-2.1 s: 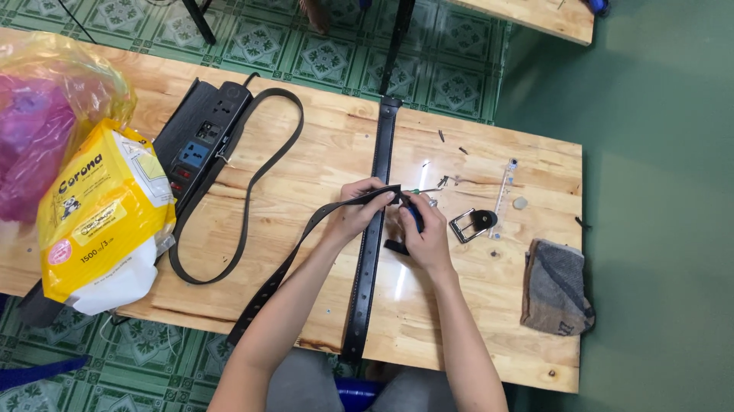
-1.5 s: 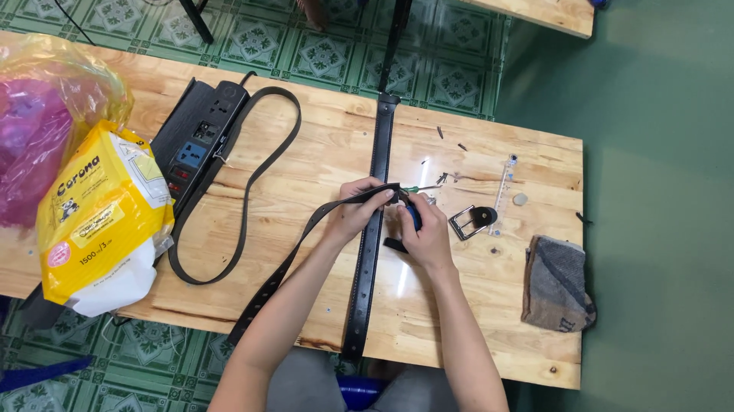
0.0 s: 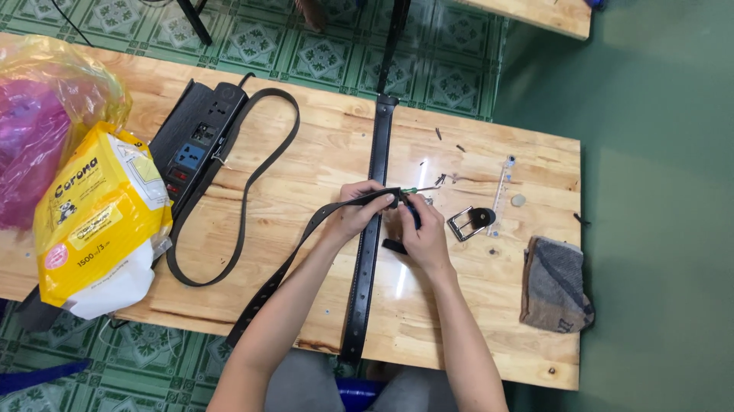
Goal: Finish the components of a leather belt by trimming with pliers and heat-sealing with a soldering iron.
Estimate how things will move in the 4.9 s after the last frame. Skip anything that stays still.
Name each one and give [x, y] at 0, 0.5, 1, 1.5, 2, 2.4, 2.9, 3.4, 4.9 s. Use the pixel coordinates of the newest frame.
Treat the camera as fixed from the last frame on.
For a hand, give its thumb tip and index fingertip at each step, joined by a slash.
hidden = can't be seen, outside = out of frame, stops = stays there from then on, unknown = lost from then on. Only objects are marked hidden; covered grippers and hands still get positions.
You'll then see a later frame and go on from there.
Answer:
black perforated leather belt strap: [300, 241] [301, 240] [301, 238] [300, 238] [293, 232] [294, 234] [294, 235] [302, 246] [286, 253]
blue-handled cutting pliers: [411, 209] [411, 210] [413, 209] [412, 210] [413, 203] [418, 200] [435, 199] [426, 207] [440, 208]
left hand: [393, 196]/[391, 198] [392, 197]/[389, 201] [392, 197]/[389, 200] [392, 197]/[389, 198] [385, 189]/[391, 183] [384, 187]/[391, 182] [386, 188]/[393, 181] [395, 196]/[400, 186] [387, 196]/[392, 190]
right hand: [402, 206]/[397, 198] [401, 205]/[398, 193] [404, 208]/[398, 196] [404, 208]/[397, 195] [411, 204]/[402, 192] [417, 200]/[408, 188] [420, 197]/[430, 180] [407, 202]/[420, 188] [422, 202]/[437, 189]

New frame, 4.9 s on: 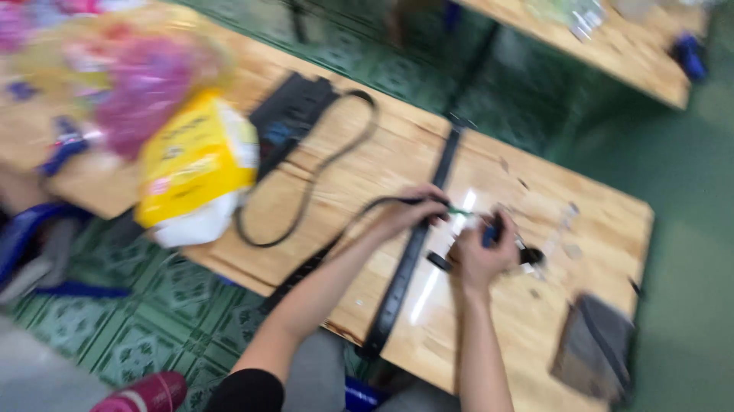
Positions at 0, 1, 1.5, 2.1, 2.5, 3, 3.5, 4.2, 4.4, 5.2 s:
black perforated leather belt strap: [337, 239] [338, 242] [340, 246] [341, 245] [337, 233] [340, 233] [338, 234] [340, 236] [347, 230] [355, 227]
blue-handled cutting pliers: [493, 231] [478, 229] [479, 234] [464, 233] [458, 234] [456, 230] [457, 234] [453, 226] [454, 220] [453, 219]
left hand: [443, 208]/[448, 204] [434, 198]/[438, 195] [435, 199]/[440, 194] [428, 190]/[435, 171] [422, 180]/[434, 181] [421, 179]/[438, 181] [420, 176]/[440, 181] [443, 199]/[446, 184] stops
right hand: [476, 222]/[494, 212] [474, 218]/[483, 207] [477, 223]/[484, 214] [452, 226]/[464, 214] [449, 227]/[461, 211] [447, 222]/[457, 204] [451, 226]/[461, 206] [444, 221]/[456, 209] stops

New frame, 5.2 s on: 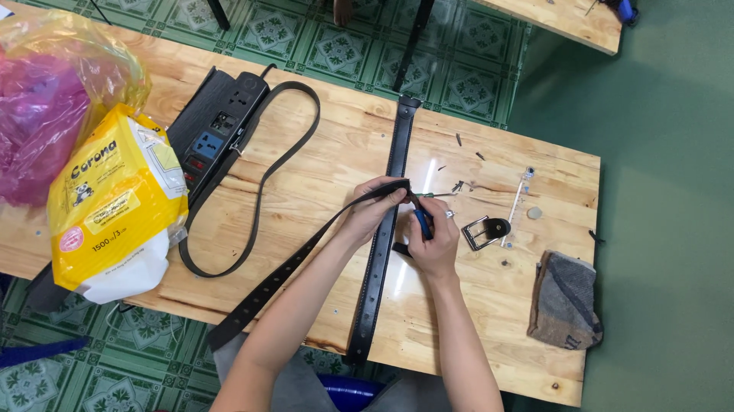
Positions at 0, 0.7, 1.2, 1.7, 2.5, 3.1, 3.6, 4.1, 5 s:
blue-handled cutting pliers: [420, 214] [417, 213] [419, 214] [454, 205] [421, 215] [443, 205] [419, 213] [427, 211] [418, 214]
right hand: [412, 213]/[419, 199] [410, 213]/[419, 200] [411, 213]/[418, 201] [450, 210]/[455, 198] [413, 212]/[418, 200] [435, 203]/[442, 191] [410, 212]/[418, 199] [419, 208]/[426, 194] [409, 213]/[416, 199]

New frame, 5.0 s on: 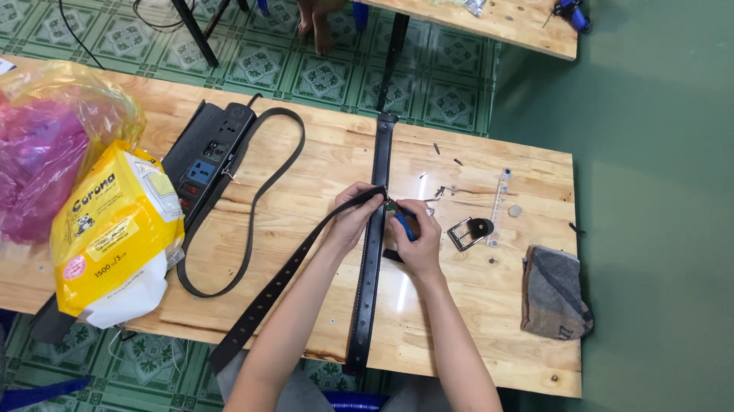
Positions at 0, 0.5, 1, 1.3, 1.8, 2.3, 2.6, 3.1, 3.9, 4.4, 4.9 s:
blue-handled cutting pliers: [400, 217] [401, 218] [416, 215] [403, 217] [409, 216] [403, 220] [403, 218] [403, 219] [406, 218] [403, 217] [414, 215]
right hand: [392, 217]/[397, 204] [394, 218]/[398, 205] [406, 213]/[413, 201] [397, 217]/[401, 203] [400, 215]/[404, 201] [394, 219]/[398, 204] [394, 219]/[398, 205] [396, 219]/[398, 206] [398, 217]/[402, 203] [395, 217]/[397, 204] [409, 212]/[411, 198]

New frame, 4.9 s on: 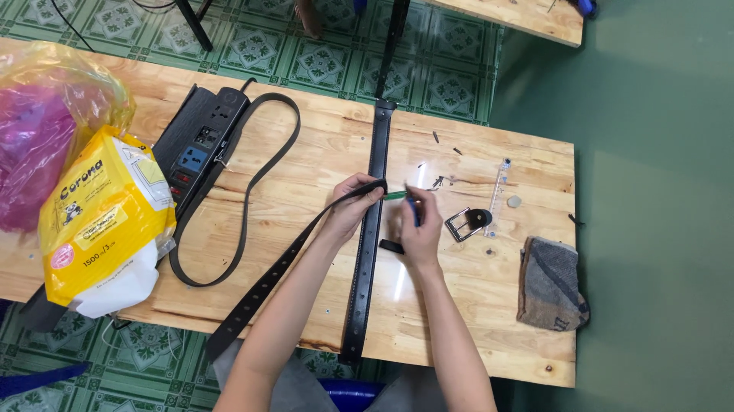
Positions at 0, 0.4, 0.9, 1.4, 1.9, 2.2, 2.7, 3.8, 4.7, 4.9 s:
blue-handled cutting pliers: [412, 205] [400, 208] [401, 209] [411, 206] [398, 210] stops
right hand: [406, 203]/[409, 188] [390, 207]/[394, 193] [391, 207]/[396, 192] [402, 203]/[405, 189] [389, 209]/[393, 195] stops

